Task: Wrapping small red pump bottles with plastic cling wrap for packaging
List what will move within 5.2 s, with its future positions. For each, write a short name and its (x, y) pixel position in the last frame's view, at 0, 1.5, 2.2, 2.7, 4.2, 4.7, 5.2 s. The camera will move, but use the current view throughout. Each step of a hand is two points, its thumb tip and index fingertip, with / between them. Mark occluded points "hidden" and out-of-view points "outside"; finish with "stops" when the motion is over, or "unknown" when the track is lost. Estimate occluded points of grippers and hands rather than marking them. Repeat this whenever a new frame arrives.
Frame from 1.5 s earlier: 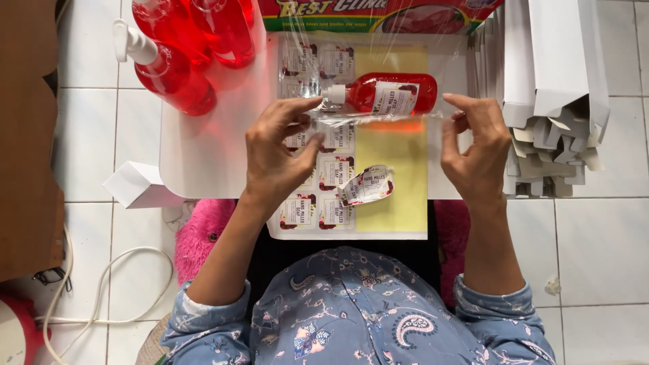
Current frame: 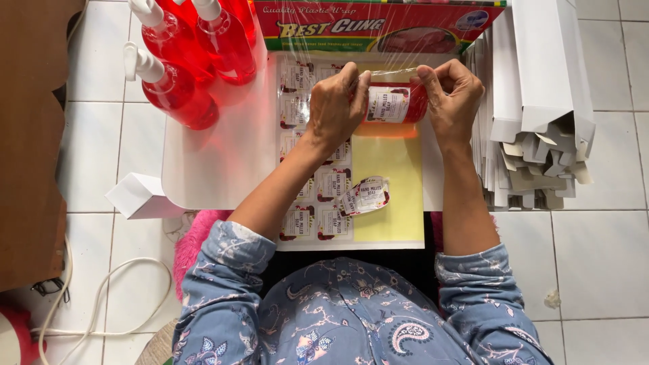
clear cling wrap sheet: (388, 69) (395, 73) (393, 75) (394, 73) (369, 66) (352, 56) (350, 61)
left hand: (367, 75)/(360, 90) (362, 65)/(358, 84) (360, 74)/(361, 78) (359, 75)/(357, 83) (361, 75)/(356, 83) (356, 72)/(347, 84) (351, 85)/(337, 87)
right hand: (416, 68)/(429, 86) (435, 61)/(436, 77) (433, 79)/(442, 85) (442, 84)/(444, 72) (395, 61)/(386, 61) (367, 74)/(360, 69) (350, 72)/(353, 71)

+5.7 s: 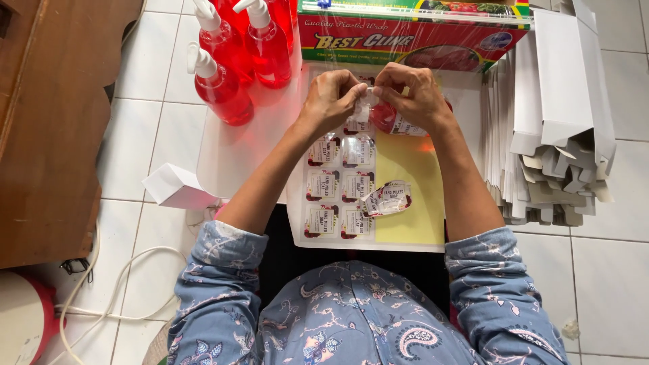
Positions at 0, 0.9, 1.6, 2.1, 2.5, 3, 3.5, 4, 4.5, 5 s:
clear cling wrap sheet: (371, 79) (365, 82) (362, 86) (359, 89) (360, 89) (355, 81) stops
left hand: (363, 89)/(360, 97) (352, 105)/(347, 101) (353, 118)/(352, 113) (341, 120)/(342, 116) (351, 106)/(353, 114) (329, 71)/(323, 76) (343, 74)/(332, 80) (339, 89)/(345, 98) (323, 73)/(321, 93) (325, 80)/(312, 65)
right hand: (374, 93)/(377, 91) (366, 97)/(372, 95) (366, 90)/(375, 92) (366, 88)/(377, 93) (366, 90)/(376, 92) (367, 89)/(376, 93) stops

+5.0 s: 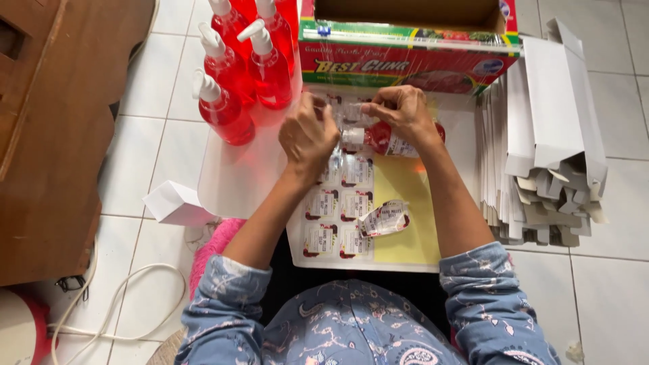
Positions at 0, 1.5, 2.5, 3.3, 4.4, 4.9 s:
clear cling wrap sheet: (354, 105) (375, 98) (404, 108) (411, 106) (411, 101) (405, 97)
left hand: (326, 106)/(313, 92) (389, 146)/(394, 120) (390, 148)/(391, 115) (390, 107)/(388, 115) (378, 96)/(388, 97) (377, 88)/(379, 93)
right hand: (364, 109)/(372, 115) (393, 115)/(386, 106) (433, 110)/(436, 115) (427, 111)/(437, 118) (427, 109)/(433, 105) (388, 152)/(400, 114)

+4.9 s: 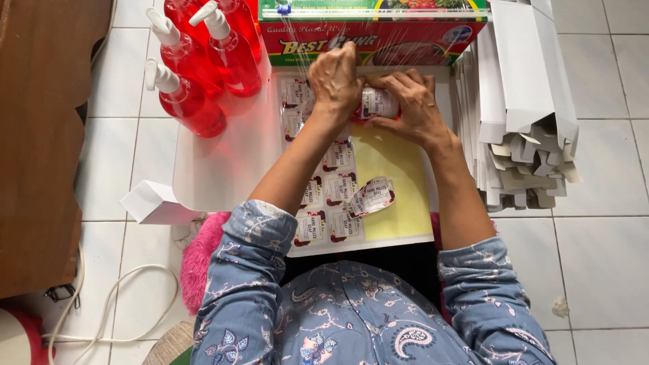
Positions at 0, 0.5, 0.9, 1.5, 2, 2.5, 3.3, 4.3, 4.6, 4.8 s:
small red labeled bottle: (376, 103) (375, 102) (376, 99) (345, 96) (360, 102) (361, 100) (365, 97) stops
clear cling wrap sheet: (377, 67) (371, 65) (366, 63) (340, 73) (346, 64) (348, 65) (353, 66) (354, 64) (363, 63) (363, 60)
blue slide cutter: (284, 9) (284, 9) (284, 9) (291, 10) (290, 13) (285, 14) (287, 13) (411, 18) (447, 19) (471, 20)
left hand: (348, 61)/(350, 65) (321, 66)/(331, 79) (368, 95)/(359, 87) (362, 96)/(324, 60) (372, 102)/(324, 55) (369, 103)/(332, 60) (371, 98)/(334, 72) (369, 102)/(314, 52) stops
right hand: (364, 127)/(373, 85) (369, 123)/(377, 86) (368, 115)/(376, 81) (282, 15)/(273, 6) outside/(288, 2) (292, 5)/(289, 1) (298, 14)/(287, 4) (333, 6)/(328, 11) (435, 7)/(425, 11) (488, 15)/(476, 9)

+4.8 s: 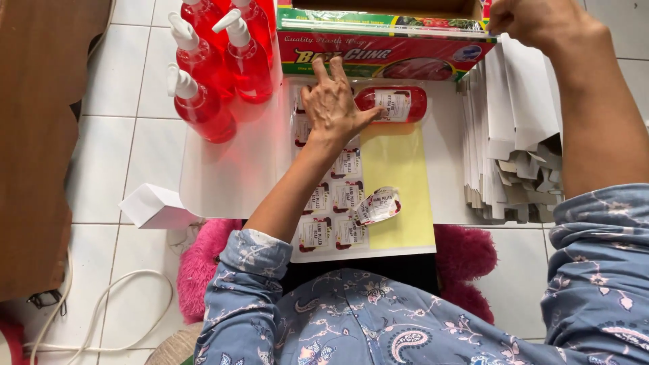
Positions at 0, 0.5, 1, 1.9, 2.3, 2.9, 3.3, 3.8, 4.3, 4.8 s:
small red labeled bottle: (388, 104) (392, 101) (397, 104) (406, 114) stops
clear cling wrap sheet: (380, 69) (384, 68) (390, 67) (388, 62) (394, 55) (396, 60) (394, 62) (395, 53) (395, 54) (401, 55)
blue slide cutter: (491, 34) (506, 32) stops
left hand: (383, 107)/(332, 61) (384, 102)/(339, 74) (390, 104)/(342, 75) (335, 59)/(317, 45) (328, 58)/(328, 61) (372, 89)/(336, 64) (348, 72)/(339, 79) (341, 65)/(338, 77) (379, 88)/(347, 55) (344, 39)/(328, 41)
right hand: (503, 30)/(491, 24) (485, 42)/(498, 43) (486, 43)/(507, 45) (443, 54)/(446, 62) (479, 55)/(462, 54) (488, 52)/(470, 49) (492, 53)/(476, 44) (492, 56)/(486, 41) (495, 52)/(485, 37) (493, 50)/(479, 41)

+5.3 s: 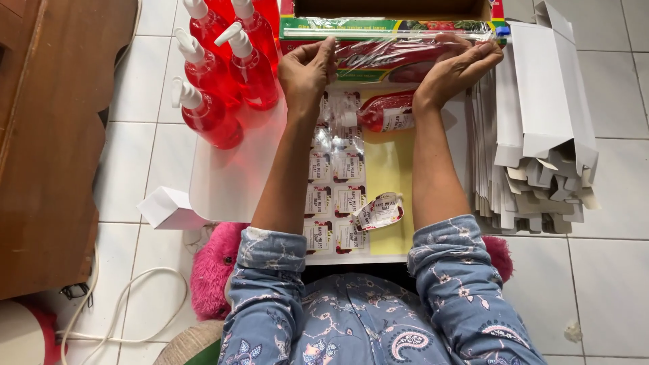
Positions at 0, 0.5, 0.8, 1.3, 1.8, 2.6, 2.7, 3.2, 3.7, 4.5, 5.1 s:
clear cling wrap sheet: (393, 54) (385, 56) (401, 72) (417, 71) (422, 72) (415, 95) (408, 93) (394, 97) (396, 100) (392, 104) (394, 105)
left hand: (330, 40)/(331, 49) (297, 41)/(301, 45) (365, 50)/(340, 42) (400, 131)/(364, 80) (391, 114)/(371, 101) (390, 96)/(369, 79) (391, 96)/(371, 78) (378, 90)/(368, 76) (377, 83)/(372, 92) (370, 113)/(378, 97) (381, 108)/(362, 99)
right hand: (491, 49)/(476, 42) (489, 47)/(475, 42) (488, 46)/(469, 42) (490, 39)/(471, 36) (497, 33)/(480, 30) (461, 79)/(461, 64) (425, 84)/(437, 67) (405, 108)/(404, 108) (396, 114)/(401, 114) (395, 114)/(396, 113) (391, 135)/(394, 134)

